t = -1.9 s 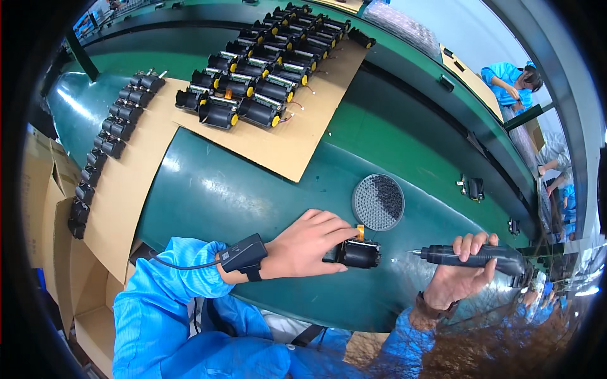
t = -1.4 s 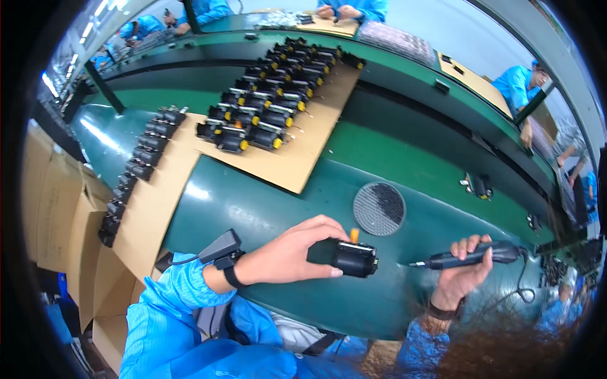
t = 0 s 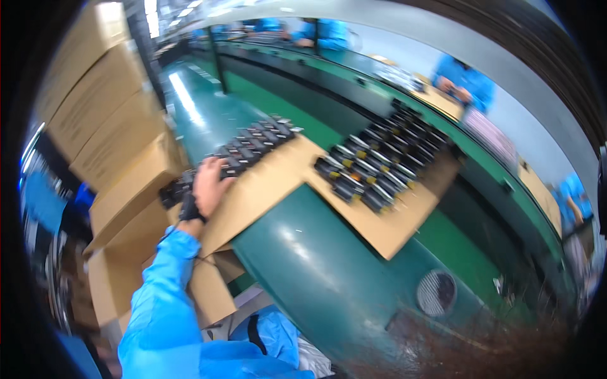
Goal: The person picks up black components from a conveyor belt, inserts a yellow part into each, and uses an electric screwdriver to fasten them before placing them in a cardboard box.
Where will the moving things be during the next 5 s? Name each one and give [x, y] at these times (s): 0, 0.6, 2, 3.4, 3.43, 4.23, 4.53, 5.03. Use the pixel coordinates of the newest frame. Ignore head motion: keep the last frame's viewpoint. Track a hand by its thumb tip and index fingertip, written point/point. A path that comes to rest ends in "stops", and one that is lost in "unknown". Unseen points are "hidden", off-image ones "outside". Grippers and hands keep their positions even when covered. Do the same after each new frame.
black electric screwdriver: hidden [461, 347] [480, 331] stops
black plastic housing: [513, 289] [513, 289] [429, 284] [434, 277] [435, 278] [433, 289] [433, 292] [428, 304]
small part with yellow-orange ribbon: [504, 284] [504, 284] [483, 274] [454, 295] [450, 295] [437, 291] stops
left hand: [229, 178]/[224, 158] [404, 302]/[423, 292] [421, 288]/[431, 282] [425, 274]/[438, 270] [426, 274]/[439, 269] [425, 301]/[437, 269] [422, 310]/[442, 277] [419, 286]/[428, 290]
right hand: [499, 344]/[488, 342] [476, 332]/[470, 351] [476, 282]/[489, 268] [456, 292]/[473, 278] [447, 297]/[465, 284] [429, 299]/[451, 292] [428, 301]/[450, 294] [426, 300]/[447, 282]

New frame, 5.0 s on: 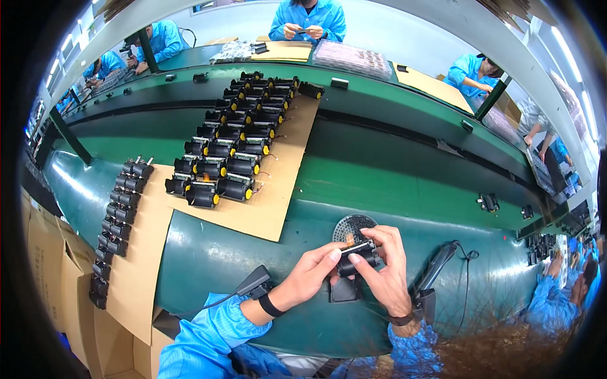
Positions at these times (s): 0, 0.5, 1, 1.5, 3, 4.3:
black electric screwdriver: [433, 268] [433, 268] [433, 268] [427, 277] [423, 235] [415, 281]
black plastic housing: [357, 261] [361, 257] [355, 280] [352, 291] stops
small part with yellow-orange ribbon: [357, 247] [362, 248] [363, 261] [355, 276] stops
left hand: [336, 247]/[352, 243] [349, 263]/[357, 242] [348, 294]/[358, 264] [341, 304]/[350, 275] [340, 307]/[351, 281] [341, 307]/[351, 280]
right hand: [353, 256]/[364, 228] [364, 254]/[384, 217] [373, 263]/[372, 244] [432, 270]/[448, 258] [472, 258]/[431, 226] [461, 313]/[419, 279]

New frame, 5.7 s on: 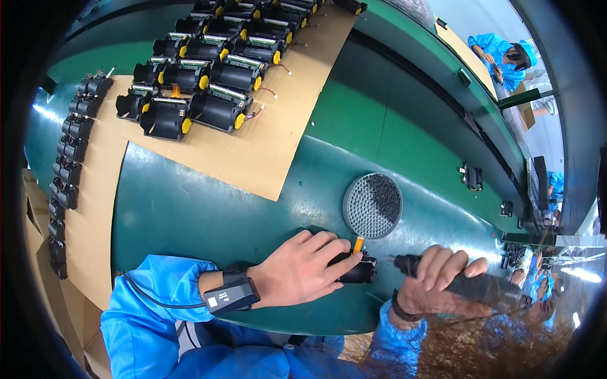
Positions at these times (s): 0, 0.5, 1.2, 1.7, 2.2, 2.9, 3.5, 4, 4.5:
black electric screwdriver: [457, 280] [457, 239] [465, 246] [428, 288] [426, 287] [419, 298] [445, 256] hidden hidden
black plastic housing: [356, 270] [356, 271] [355, 272] [352, 272] [352, 272] [348, 271] [346, 279] [313, 260] [67, 254]
small part with yellow-orange ribbon: [360, 252] [361, 253] [362, 252] [359, 253] [359, 252] [356, 250] [353, 251] [333, 246] [80, 220]
left hand: [335, 282]/[355, 255] [337, 284]/[356, 257] [337, 285]/[358, 254] [339, 285]/[352, 248] [338, 285]/[353, 249] [338, 283]/[353, 247] [333, 282]/[345, 240] [296, 263]/[328, 249] [92, 245]/[59, 212]
right hand: [490, 315]/[471, 270] [487, 271]/[461, 221] [494, 277]/[474, 223] [464, 323]/[437, 285] [457, 327]/[426, 279] [438, 339]/[406, 283] [470, 240]/[447, 246] [435, 250]/[440, 243] [443, 244]/[437, 239]

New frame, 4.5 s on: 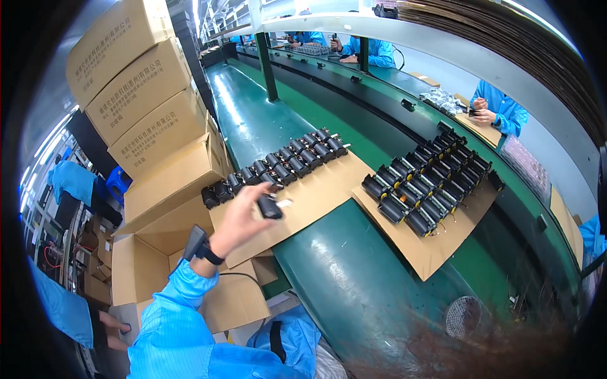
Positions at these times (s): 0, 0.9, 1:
left hand: [274, 221]/[270, 182] [309, 224]/[316, 199] [327, 238]/[337, 214]
right hand: [485, 376]/[482, 376] [512, 333]/[518, 336] [514, 324]/[525, 322]

